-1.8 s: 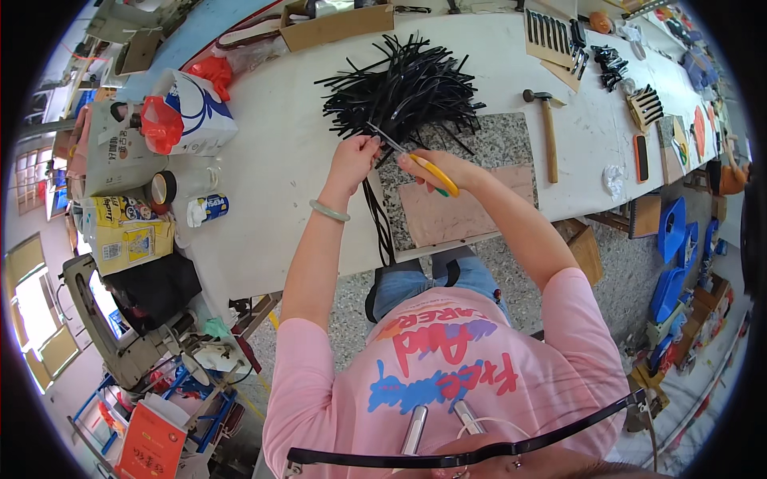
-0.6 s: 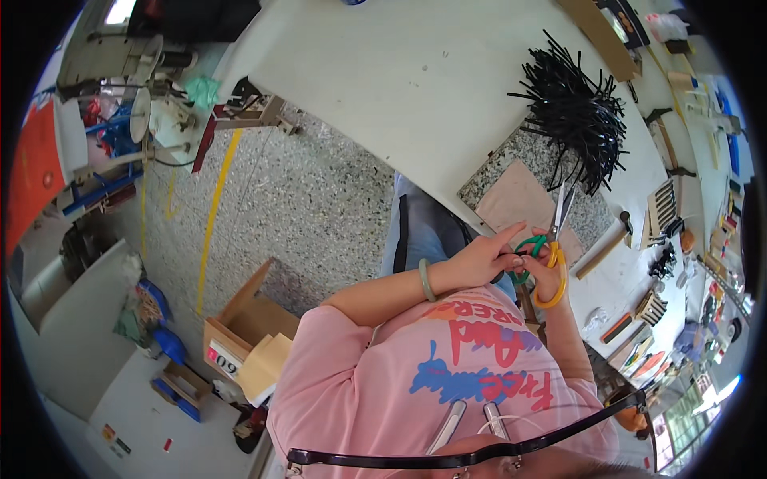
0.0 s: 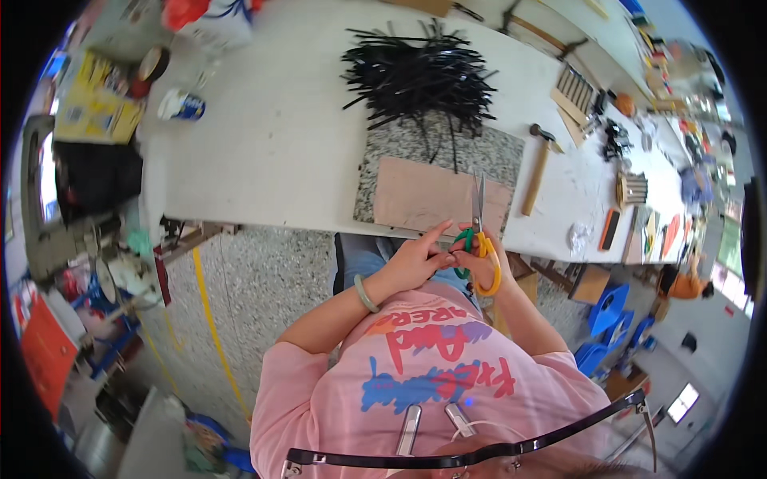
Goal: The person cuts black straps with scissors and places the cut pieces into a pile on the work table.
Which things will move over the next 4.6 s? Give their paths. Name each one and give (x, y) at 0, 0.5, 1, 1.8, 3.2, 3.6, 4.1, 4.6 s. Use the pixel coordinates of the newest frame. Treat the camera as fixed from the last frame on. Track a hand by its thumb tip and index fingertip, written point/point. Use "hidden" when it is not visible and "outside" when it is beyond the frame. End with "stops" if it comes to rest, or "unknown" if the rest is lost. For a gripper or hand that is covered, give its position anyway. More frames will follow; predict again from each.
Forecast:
scissors with yellow and green handles: (478, 235) (509, 237) (498, 229) (568, 165) (442, 153) (447, 217) (499, 239) (544, 202)
bunch of long black straps: (457, 256) (445, 238) (425, 227) (358, 180) (379, 193) (415, 246) (426, 230) (353, 210)
left hand: (450, 260)/(449, 221) (408, 237)/(415, 235) (375, 222)/(372, 222) (387, 115)/(386, 122) (408, 163)/(399, 147) (424, 238)/(425, 219) (375, 223)/(378, 223) (380, 167)/(379, 170)
right hand: (457, 255)/(462, 228) (494, 239)/(504, 230) (490, 234)/(506, 225) (560, 159)/(565, 156) (420, 171)/(427, 145) (432, 239)/(435, 214) (490, 242)/(501, 232) (523, 197)/(540, 199)

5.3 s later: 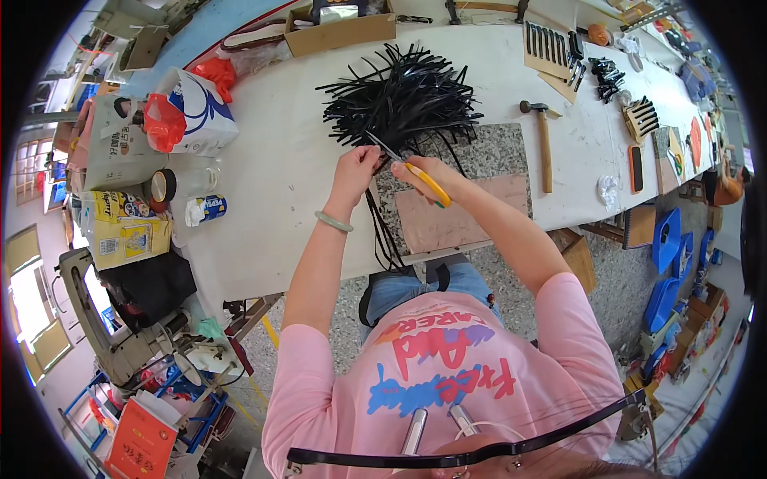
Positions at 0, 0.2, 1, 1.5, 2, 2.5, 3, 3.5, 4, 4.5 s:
scissors with yellow and green handles: (409, 166) (422, 159) (540, 222) (530, 213) (435, 183) (421, 159) (469, 195) (545, 223) (548, 225) (560, 233)
bunch of long black straps: (380, 225) (379, 231) (464, 243) (453, 230) (382, 197) (382, 202) (421, 242) (478, 232) (475, 232) (511, 245)
left hand: (379, 149)/(383, 155) (386, 164)/(390, 162) (414, 254)/(415, 258) (404, 238)/(401, 245) (375, 143)/(375, 135) (378, 153)/(367, 143) (448, 224)/(447, 206) (431, 243)/(436, 242) (425, 232)/(422, 221) (508, 252)/(509, 251)
right hand: (394, 171)/(411, 179) (410, 170)/(416, 171) (524, 231)/(532, 215) (523, 220)/(533, 208) (425, 179)/(429, 192) (404, 158)/(413, 176) (455, 220)/(454, 195) (532, 234)/(537, 219) (534, 239)/(537, 221) (534, 254)/(543, 219)

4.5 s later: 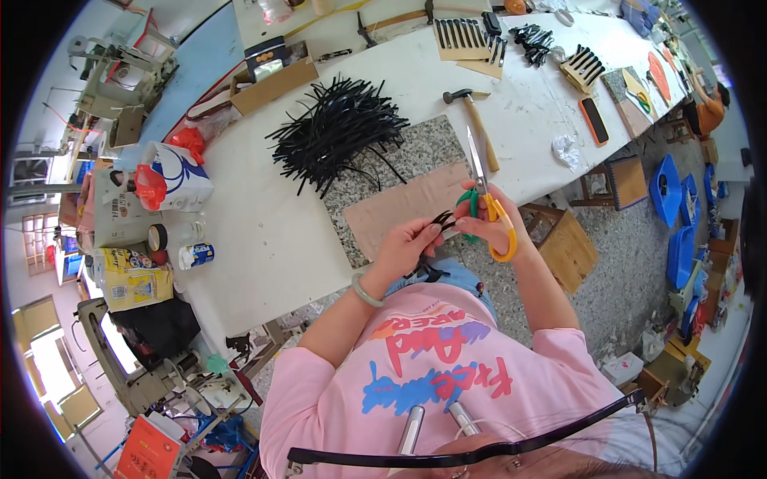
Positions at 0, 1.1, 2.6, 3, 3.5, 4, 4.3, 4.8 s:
scissors with yellow and green handles: (485, 196) (492, 155) (529, 134) (537, 136) (382, 232) (392, 219) (376, 193) (414, 188)
bunch of long black straps: (440, 224) (365, 241) (411, 197) (407, 205) (345, 225) (341, 213) (355, 236) (378, 232)
left hand: (440, 232)/(446, 232) (265, 250)/(268, 240) (332, 246)/(340, 242) (315, 261)/(322, 265) (347, 238)/(359, 237) (335, 244)/(342, 242) (336, 261)/(339, 258) (348, 255)/(352, 254)
right hand: (462, 225)/(464, 189) (475, 171)/(482, 149) (505, 149)/(513, 126) (513, 145)/(524, 129) (372, 236)/(375, 216) (368, 243)/(374, 217) (360, 208)/(363, 190) (394, 209)/(397, 190)

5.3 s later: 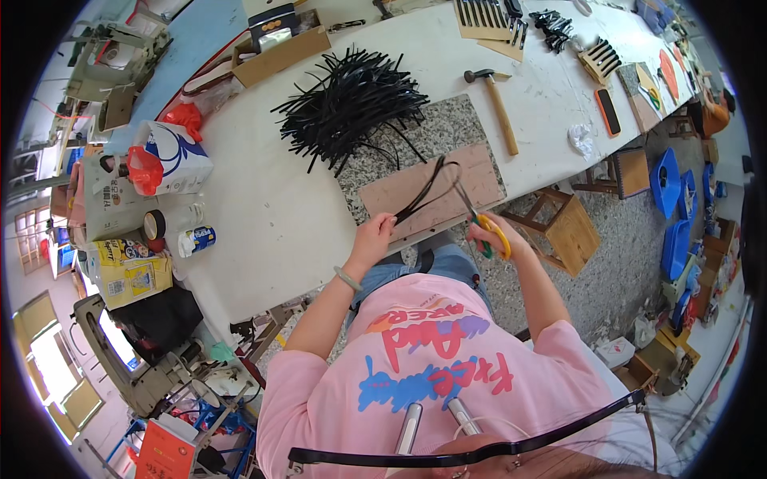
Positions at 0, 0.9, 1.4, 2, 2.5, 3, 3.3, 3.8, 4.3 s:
scissors with yellow and green handles: (478, 219) (496, 185) (499, 187) (494, 184) (500, 179) (473, 175) (411, 209) (452, 163) (467, 159)
bunch of long black straps: (427, 193) (454, 214) (451, 215) (446, 214) (444, 208) (416, 198) (389, 197) (389, 163) (418, 207)
left hand: (394, 221)/(393, 220) (414, 237)/(417, 234) (408, 232)/(410, 234) (401, 232)/(401, 235) (398, 227)/(399, 230) (365, 217)/(363, 209) (373, 189)/(386, 184) (376, 190)/(385, 180) (400, 222)/(414, 224)
right hand: (471, 228)/(473, 222) (491, 190)/(498, 176) (491, 197)/(505, 182) (490, 194)/(503, 180) (489, 190)/(501, 175) (454, 187)/(468, 163) (408, 214)/(413, 185) (417, 192)/(429, 149) (437, 184)/(443, 150)

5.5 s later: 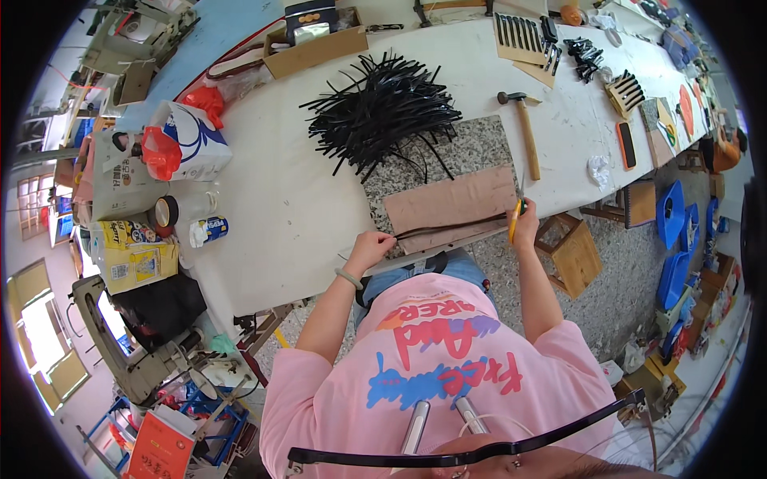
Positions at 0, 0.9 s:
scissors with yellow and green handles: (520, 204) (381, 161)
bunch of long black straps: (452, 226) (333, 189)
left hand: (394, 240)/(393, 240) (353, 146)/(358, 153)
right hand: (513, 206)/(527, 198) (364, 165)/(387, 171)

